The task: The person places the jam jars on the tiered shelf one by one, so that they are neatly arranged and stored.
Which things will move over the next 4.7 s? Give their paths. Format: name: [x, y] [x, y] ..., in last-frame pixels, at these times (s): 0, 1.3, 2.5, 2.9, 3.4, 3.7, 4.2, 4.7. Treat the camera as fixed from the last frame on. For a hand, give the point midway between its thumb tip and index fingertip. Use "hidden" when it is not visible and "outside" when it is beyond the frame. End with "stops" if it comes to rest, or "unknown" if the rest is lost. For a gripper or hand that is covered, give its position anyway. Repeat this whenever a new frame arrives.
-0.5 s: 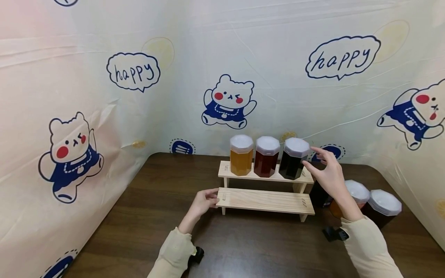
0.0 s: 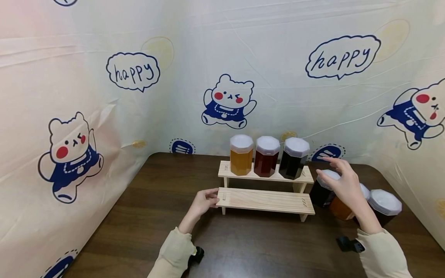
right hand: [315, 165] [353, 186] [381, 200] [380, 201] [378, 203] stops

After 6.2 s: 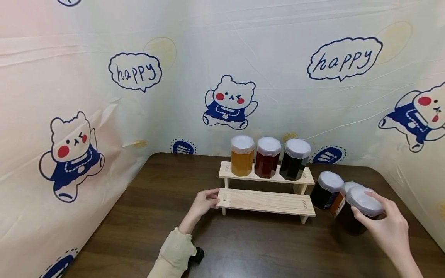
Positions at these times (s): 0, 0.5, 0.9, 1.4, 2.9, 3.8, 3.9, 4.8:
dark red-brown jam jar with white lid: [359, 211] [334, 203] [315, 196] [293, 192] [250, 188] [241, 187] stops
right hand: [356, 202] [330, 195] [311, 190] [288, 185] [242, 180] [231, 180] [231, 180] [247, 183]

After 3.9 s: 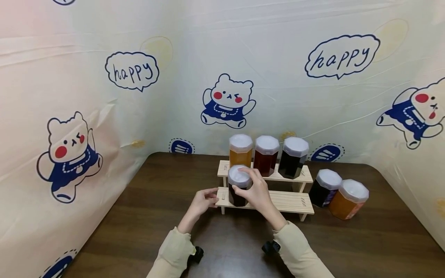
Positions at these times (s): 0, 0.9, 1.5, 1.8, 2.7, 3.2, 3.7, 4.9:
right hand: [230, 179] [246, 182] [271, 182] [287, 182] [329, 184] [343, 187] [346, 187] [343, 190]

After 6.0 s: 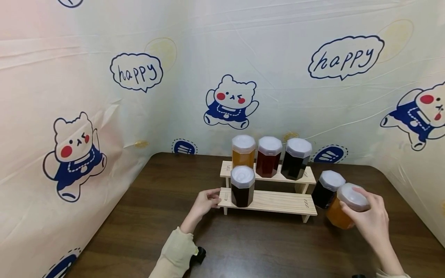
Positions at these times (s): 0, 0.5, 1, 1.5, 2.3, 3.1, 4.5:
orange jam jar with white lid: [347, 206] [333, 203] [318, 198] [306, 194] [286, 191] [273, 189] [270, 188]
right hand: [344, 197] [329, 194] [312, 191] [299, 187] [278, 184] [265, 182] [265, 182]

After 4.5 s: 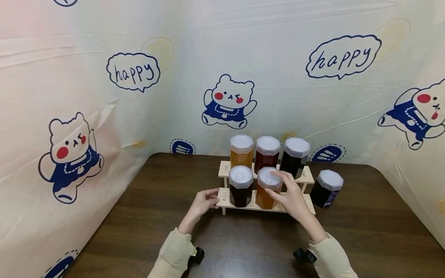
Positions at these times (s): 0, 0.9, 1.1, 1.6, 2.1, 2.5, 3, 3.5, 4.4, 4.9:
right hand: [263, 182] [293, 183] [302, 183] [314, 181] [320, 179] [320, 179] [319, 178] [320, 179] [325, 181] [327, 183]

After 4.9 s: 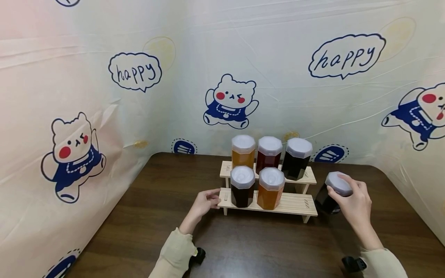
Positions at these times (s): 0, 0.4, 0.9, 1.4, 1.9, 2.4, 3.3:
dark jam jar with purple label: [333, 193] [333, 193] [323, 192] [311, 190] [303, 191] [298, 192] [296, 192]
right hand: [330, 183] [329, 182] [319, 182] [306, 181] [297, 182] [292, 182] [287, 183]

